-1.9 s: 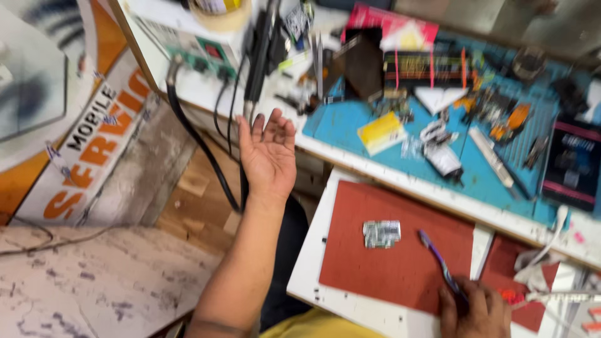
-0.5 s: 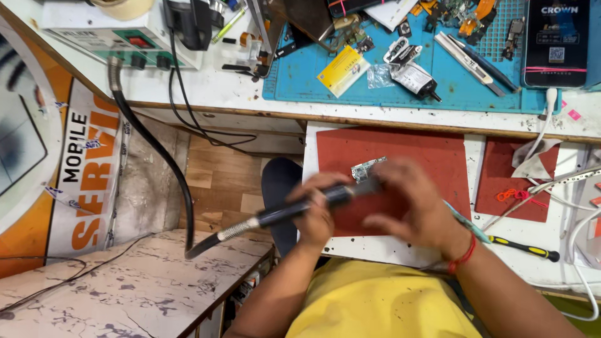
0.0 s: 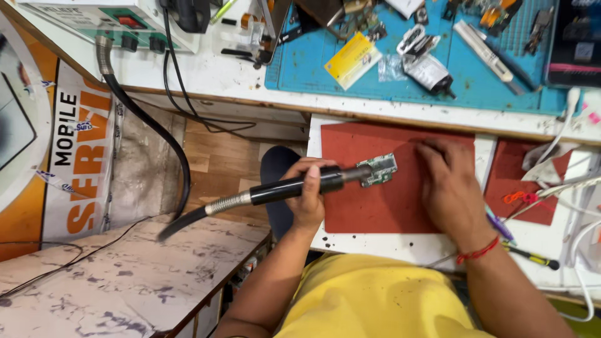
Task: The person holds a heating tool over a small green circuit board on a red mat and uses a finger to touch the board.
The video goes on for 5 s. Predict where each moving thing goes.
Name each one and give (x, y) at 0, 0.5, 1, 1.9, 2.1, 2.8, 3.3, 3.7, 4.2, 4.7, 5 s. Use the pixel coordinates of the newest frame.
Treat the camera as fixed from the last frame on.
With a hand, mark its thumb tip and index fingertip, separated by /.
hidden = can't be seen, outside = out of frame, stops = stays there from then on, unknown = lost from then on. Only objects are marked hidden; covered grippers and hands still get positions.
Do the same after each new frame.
black hot air gun handpiece: (300, 186) (307, 181) (312, 183) (315, 182) (315, 178) (315, 183) (313, 180) (311, 177) (304, 184) (309, 185) (309, 185)
left hand: (315, 172)/(324, 169) (324, 169)/(333, 165) (328, 166)/(337, 162) (336, 164)/(342, 161) (336, 162)/(343, 161) (335, 166)/(343, 165) (331, 159)/(337, 157) (333, 158)/(338, 155) (325, 165)/(329, 162) (332, 169)/(339, 165) (332, 172)/(337, 168)
right hand: (430, 170)/(419, 143) (401, 184)/(393, 147) (403, 182)/(398, 150) (401, 181)/(394, 150) (398, 181)/(394, 148) (398, 185)/(392, 152) (399, 180)/(392, 148) (396, 180)/(390, 149) (401, 179)/(398, 147) (399, 184)/(394, 153) (399, 182)/(395, 151)

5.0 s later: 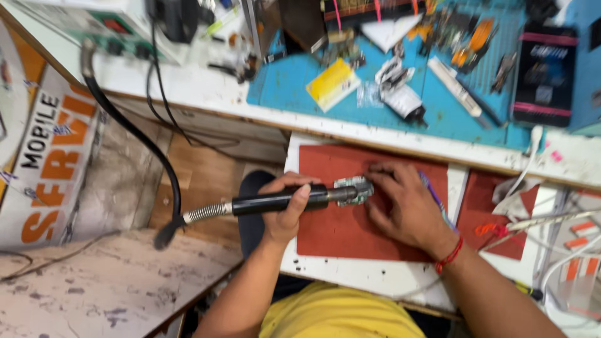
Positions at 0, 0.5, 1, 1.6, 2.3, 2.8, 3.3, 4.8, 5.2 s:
black hot air gun handpiece: (282, 200) (278, 198) (265, 195) (269, 191) (276, 193) (274, 192) (279, 193) (276, 206) (262, 197)
left hand: (306, 188)/(312, 185) (303, 185)/(306, 180) (289, 183)/(290, 177) (287, 174)/(296, 169) (297, 175)/(304, 172) (297, 176)/(303, 172) (304, 178)/(308, 176) (309, 197)/(308, 189) (284, 183)/(290, 180)
right hand: (372, 204)/(369, 173) (421, 283)/(415, 241) (436, 296)/(430, 262) (376, 202)/(372, 180) (374, 197)/(368, 168) (372, 199)/(368, 173) (372, 196)/(366, 172) (371, 196)/(365, 173) (369, 200)/(366, 176)

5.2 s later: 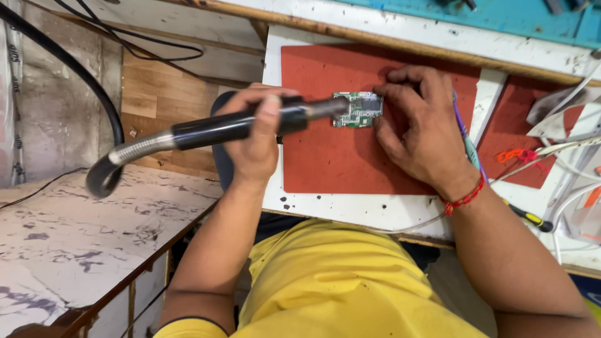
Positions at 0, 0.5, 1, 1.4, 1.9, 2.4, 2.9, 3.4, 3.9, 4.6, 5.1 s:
black hot air gun handpiece: (244, 124) (251, 126) (255, 131) (229, 124) (247, 117) (246, 118) (254, 118) (275, 127) (270, 128) (269, 124) (264, 120)
left hand: (271, 104)/(279, 100) (284, 106)/(292, 102) (286, 111)/(287, 101) (257, 102)/(263, 93) (275, 97)/(288, 91) (279, 93)/(286, 89) (292, 101)/(298, 94) (309, 106)/(306, 95) (308, 112)/(306, 98) (311, 110)/(309, 96) (306, 105)/(305, 93)
right hand: (381, 124)/(379, 91) (385, 121)/(382, 88) (438, 204)/(427, 165) (470, 226)/(454, 191) (391, 131)/(394, 105) (384, 114)/(381, 87) (384, 116)/(383, 86) (387, 116)/(385, 86) (388, 113)/(386, 83) stops

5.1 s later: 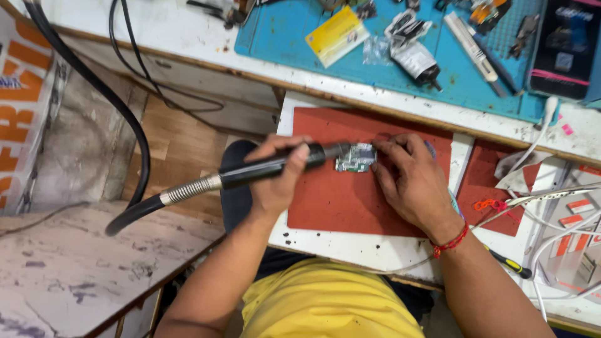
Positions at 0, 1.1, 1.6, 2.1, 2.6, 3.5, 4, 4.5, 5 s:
left hand: (310, 157)/(309, 147) (307, 154)/(307, 144) (314, 158)/(315, 149) (309, 153)/(310, 147) (310, 152)/(311, 144) (294, 154)/(299, 152) (320, 165)/(319, 155) (315, 157)/(313, 146) (308, 151)/(307, 145)
right hand: (376, 164)/(375, 141) (377, 162)/(376, 140) (381, 165)/(381, 141) (379, 167)/(379, 143) (380, 166)/(380, 142) (381, 176)/(381, 151) (378, 169)/(378, 146) (376, 168)/(376, 144) (383, 169)/(384, 144)

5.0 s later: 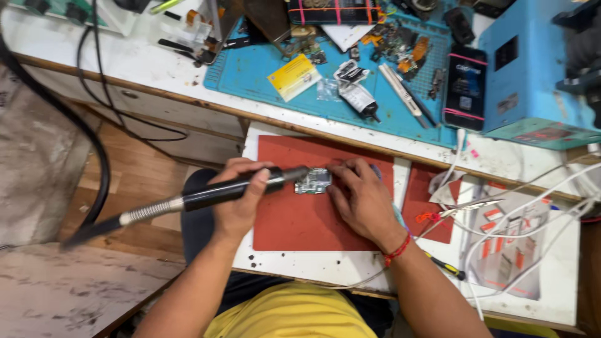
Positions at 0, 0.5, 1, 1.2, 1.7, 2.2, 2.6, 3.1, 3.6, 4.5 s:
black hot air gun handpiece: (235, 189) (236, 189) (244, 193) (234, 190) (237, 191) (247, 193) (234, 191) (240, 194) stops
left hand: (265, 173)/(264, 168) (264, 174)/(263, 171) (277, 183)/(276, 174) (260, 174)/(260, 169) (266, 175)/(265, 170) (283, 186)/(279, 178) (265, 176)/(263, 172) (272, 183)/(270, 176) (273, 188)/(271, 179) (267, 184)/(268, 180)

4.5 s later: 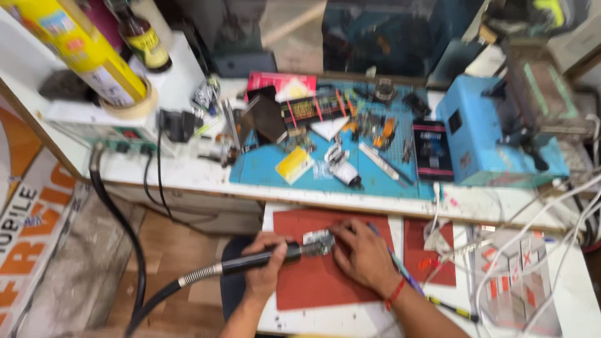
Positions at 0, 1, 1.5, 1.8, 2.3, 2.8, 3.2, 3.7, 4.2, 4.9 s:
right hand: (335, 246)/(332, 228) (327, 235)/(325, 218) (336, 238)/(331, 223) stops

